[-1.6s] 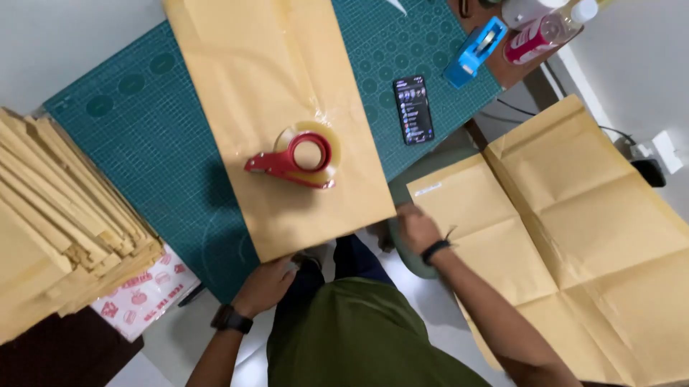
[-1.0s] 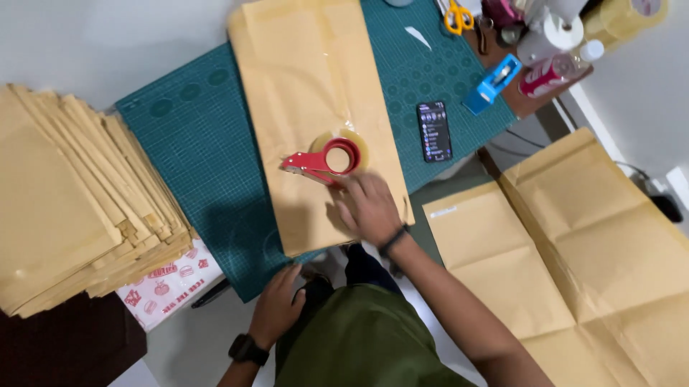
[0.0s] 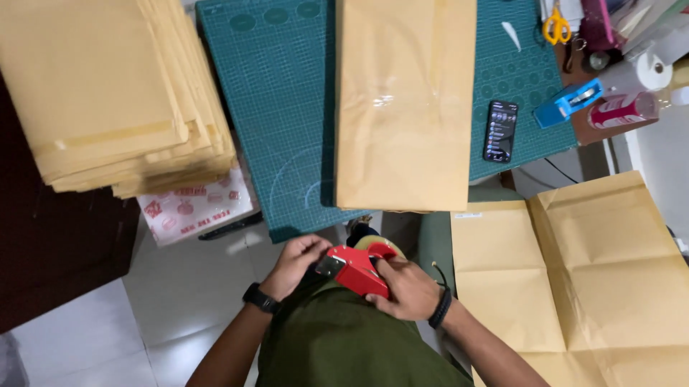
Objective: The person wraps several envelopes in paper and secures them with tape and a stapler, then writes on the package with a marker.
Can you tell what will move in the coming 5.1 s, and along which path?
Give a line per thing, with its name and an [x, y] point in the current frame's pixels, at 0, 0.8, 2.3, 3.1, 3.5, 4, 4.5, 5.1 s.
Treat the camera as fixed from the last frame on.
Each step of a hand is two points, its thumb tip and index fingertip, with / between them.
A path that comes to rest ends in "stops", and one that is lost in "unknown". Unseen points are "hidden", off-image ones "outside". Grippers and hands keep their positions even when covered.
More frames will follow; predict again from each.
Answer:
red packing tape dispenser: [362, 267] [387, 256] [405, 229] [471, 235] [520, 211] [541, 182] [542, 238] [544, 232]
left hand: [326, 243]/[332, 248] [307, 188]/[312, 192] [323, 186]/[314, 171] [344, 198]/[319, 186] [410, 218]/[383, 207] [486, 226]/[466, 194] [414, 231]/[416, 231] [476, 234]/[474, 226]
right hand: [368, 295]/[382, 278] [379, 282]/[390, 275] [388, 251]/[401, 250] [459, 257]/[468, 249] [506, 228]/[518, 229] [520, 196]/[540, 196] [535, 249]/[535, 251] [534, 242]/[536, 246]

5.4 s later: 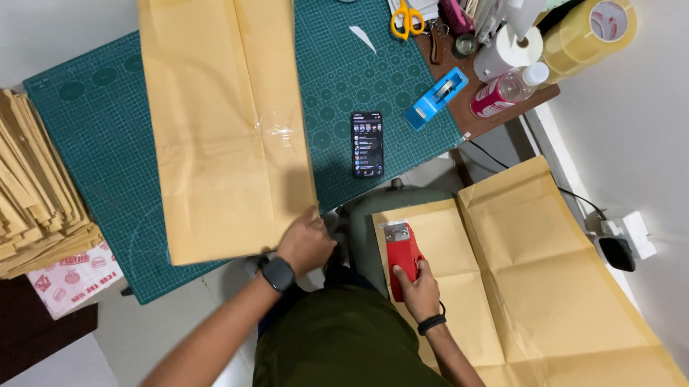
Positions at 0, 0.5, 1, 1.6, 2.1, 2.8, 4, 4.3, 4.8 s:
red packing tape dispenser: [403, 255] [412, 266] [415, 266] [420, 267] [414, 266] [414, 261] [385, 250] [398, 253] [433, 279]
brown paper-wrapped package: [228, 127] [228, 127] [228, 127] [228, 127] [228, 127] [228, 127] [243, 129] [233, 126] [233, 126]
left hand: [333, 242]/[319, 250] [332, 245]/[318, 243] [333, 235]/[320, 227] [333, 237]/[320, 232] [336, 244]/[320, 231] [341, 235]/[320, 234] [173, 258]/[175, 245] [284, 227]/[283, 208] [360, 180]/[367, 158]
right hand: [396, 267]/[408, 272] [405, 277]/[416, 280] [409, 276]/[419, 277] [413, 277]/[424, 281] [407, 276]/[417, 278] [407, 272]/[417, 275] [383, 260]/[396, 263] [393, 263]/[404, 265] [426, 289]/[433, 300]

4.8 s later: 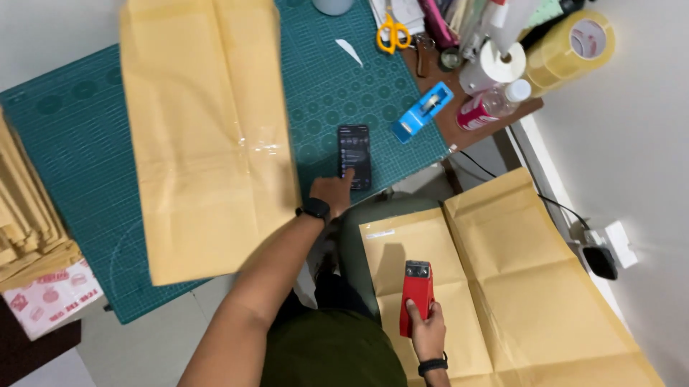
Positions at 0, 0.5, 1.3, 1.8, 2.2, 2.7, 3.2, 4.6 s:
red packing tape dispenser: [418, 292] [408, 267] [362, 66] stops
brown paper-wrapped package: [210, 140] [210, 140] [222, 142] [221, 139] [218, 139] [198, 156] [196, 158] [193, 168]
left hand: [344, 192]/[352, 170] [322, 219]/[329, 202] [148, 261]/[136, 266] [146, 261]/[141, 264] [144, 271]/[150, 268] [52, 229]/[51, 221] [83, 244]/[75, 238] [41, 209]/[33, 223]
right hand: [411, 302]/[418, 312] [402, 278]/[410, 283] [353, 91]/[367, 74] [324, 137]/[336, 124] [281, 214]/[302, 185] [177, 260]/[224, 223] [288, 176]/[305, 158] [235, 61]/[248, 76]

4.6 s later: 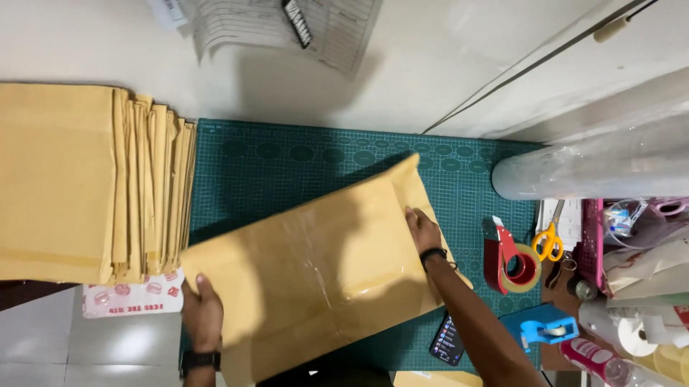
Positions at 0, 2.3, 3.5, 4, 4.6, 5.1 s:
brown paper-wrapped package: [318, 271] [318, 240] [320, 230] [324, 234] [329, 234] [334, 240]
left hand: [198, 276]/[176, 270] [355, 280]/[372, 267] [334, 345]/[365, 335] [339, 328]/[357, 321] [336, 339]/[358, 325] [347, 353]/[364, 357]
right hand: [409, 209]/[405, 215] [299, 341]/[300, 338] [320, 331]/[316, 340] [362, 342]/[387, 328] [347, 343]/[372, 328] [337, 342]/[359, 329]

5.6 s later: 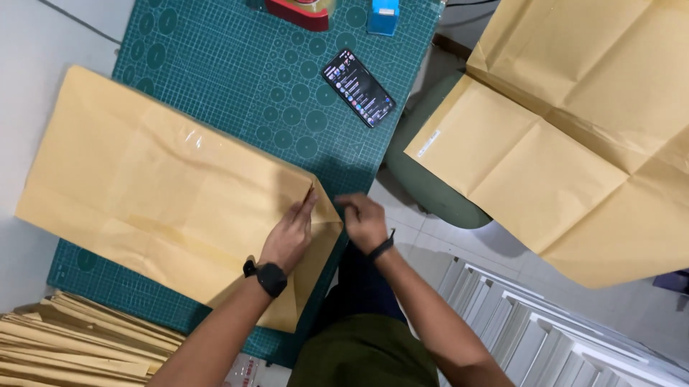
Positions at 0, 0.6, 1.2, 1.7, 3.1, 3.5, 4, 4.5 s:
brown paper-wrapped package: [178, 193] [172, 191] [171, 190] [172, 195] [188, 206] [188, 203] [179, 208] [180, 211]
left hand: [309, 222]/[310, 208] [317, 219]/[316, 198] [300, 243]/[303, 217] [289, 267]/[295, 240] [267, 309]/[266, 302] [273, 299]/[282, 285] [278, 291]/[296, 273] [274, 290]/[298, 281]
right hand: [343, 208]/[332, 198] [313, 221]/[311, 193] [323, 253]/[327, 225] [327, 230]/[327, 210] [309, 254]/[300, 208] [310, 254]/[301, 210] [304, 255]/[302, 214] [281, 285]/[284, 268]

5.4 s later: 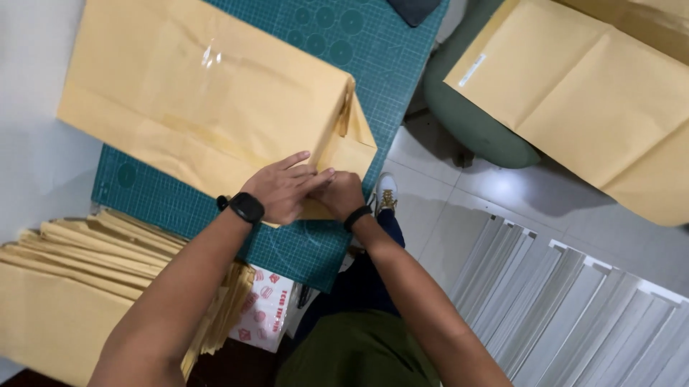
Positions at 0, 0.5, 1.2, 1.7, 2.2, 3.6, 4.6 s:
brown paper-wrapped package: [213, 95] [212, 110] [205, 111] [204, 114] [213, 109] [196, 99] [195, 98]
left hand: [306, 203]/[335, 170] [312, 198]/[330, 191] [309, 195]/[307, 190] [305, 197]/[305, 190] [303, 197]/[306, 184] [299, 195]/[307, 186] [322, 178]/[327, 163]
right hand: [308, 189]/[322, 190] [309, 233]/[299, 213] [303, 225]/[301, 208] [341, 223]/[331, 207] [375, 140]/[379, 129] [337, 127]/[341, 129] [343, 130]/[339, 140]

